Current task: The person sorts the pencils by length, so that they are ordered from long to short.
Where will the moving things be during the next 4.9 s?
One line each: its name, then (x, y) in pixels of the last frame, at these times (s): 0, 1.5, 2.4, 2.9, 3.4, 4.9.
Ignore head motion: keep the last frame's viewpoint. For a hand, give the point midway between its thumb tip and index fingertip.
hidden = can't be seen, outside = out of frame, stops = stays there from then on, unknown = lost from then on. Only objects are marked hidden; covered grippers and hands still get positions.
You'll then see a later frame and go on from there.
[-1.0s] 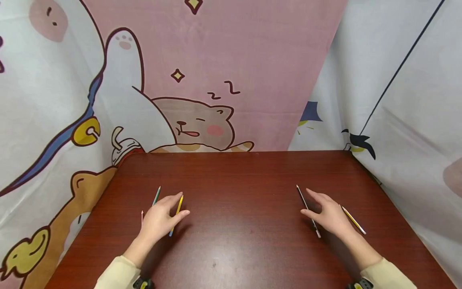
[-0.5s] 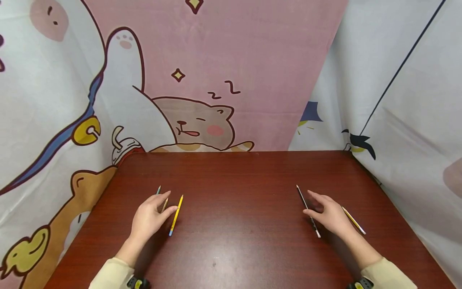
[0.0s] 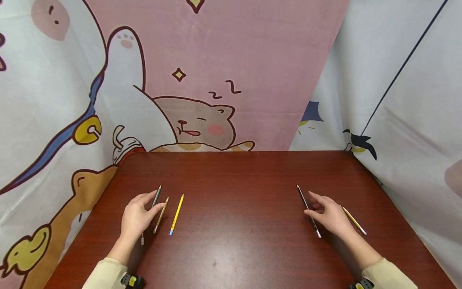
long black pencil: (309, 211) (309, 211) (308, 211) (309, 210) (309, 210) (269, 200)
right hand: (313, 203) (311, 206) (310, 207) (311, 207) (312, 206) (273, 197)

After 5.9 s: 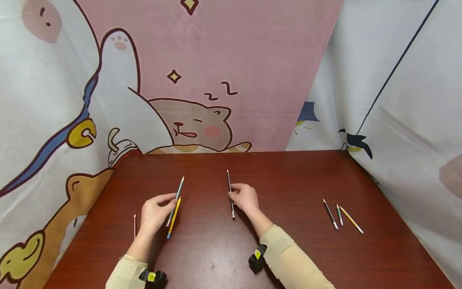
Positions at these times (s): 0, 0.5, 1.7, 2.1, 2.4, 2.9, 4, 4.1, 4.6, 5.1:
long black pencil: (231, 194) (224, 192) (220, 195) (218, 194) (217, 193) (216, 192) (216, 188) stops
long teal pencil: (176, 201) (179, 200) (184, 201) (185, 200) (185, 200) (185, 201) (191, 200) (194, 199) (204, 196) (213, 193)
left hand: (180, 199) (183, 199) (189, 197) (189, 198) (189, 198) (190, 198) (196, 197) (198, 197) (209, 194) (218, 190)
right hand: (235, 190) (227, 188) (222, 189) (219, 190) (218, 189) (217, 188) (222, 188) (223, 189) (232, 192) (240, 193)

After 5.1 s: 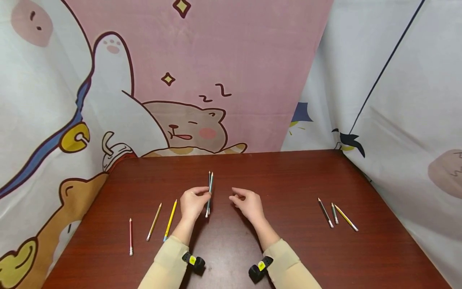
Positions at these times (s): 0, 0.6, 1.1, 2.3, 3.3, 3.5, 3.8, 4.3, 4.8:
long teal pencil: (209, 194) (214, 192) (214, 192) (216, 193) (243, 192) stops
left hand: (214, 192) (218, 189) (218, 189) (221, 191) (230, 189) (235, 189) (241, 191) (247, 195) (240, 200)
right hand: (236, 193) (252, 189) (263, 189) (270, 189) (282, 188) (285, 188) (285, 188) (276, 190) (266, 191)

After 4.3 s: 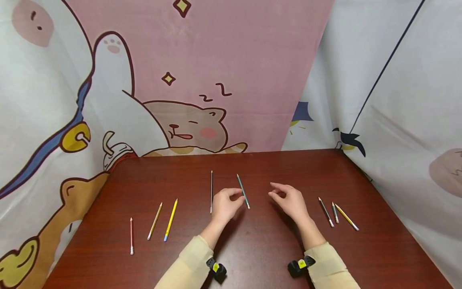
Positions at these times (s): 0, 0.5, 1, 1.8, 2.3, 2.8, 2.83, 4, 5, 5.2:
long teal pencil: (243, 191) (243, 191) (243, 191) (244, 192) (241, 192) (236, 193) (236, 193) (224, 194) (219, 194) (219, 194)
left hand: (248, 195) (240, 199) (229, 199) (216, 198) (209, 199) (204, 200) (203, 200) (186, 203) (176, 205) (176, 205)
right hand: (276, 189) (267, 191) (258, 191) (250, 193) (246, 195) (241, 195) (240, 195) (227, 196) (222, 196) (222, 196)

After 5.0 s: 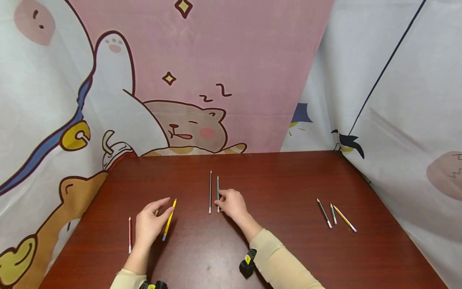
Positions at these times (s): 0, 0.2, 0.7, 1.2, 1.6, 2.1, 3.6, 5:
left hand: (175, 204) (175, 205) (175, 206) (176, 210) (177, 212) (173, 210) (159, 209) (163, 212)
right hand: (221, 196) (221, 196) (220, 198) (223, 199) (235, 199) (261, 198) (268, 202) (201, 215)

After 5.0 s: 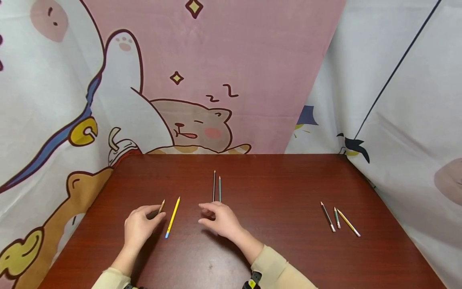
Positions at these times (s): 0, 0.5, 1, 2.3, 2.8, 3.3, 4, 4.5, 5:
yellow pencil with blue end: (173, 218) (173, 218) (173, 218) (173, 218) (175, 215) (182, 211) (187, 209) stops
right hand: (204, 214) (192, 217) (183, 218) (174, 220) (178, 219) (186, 213) (190, 210) stops

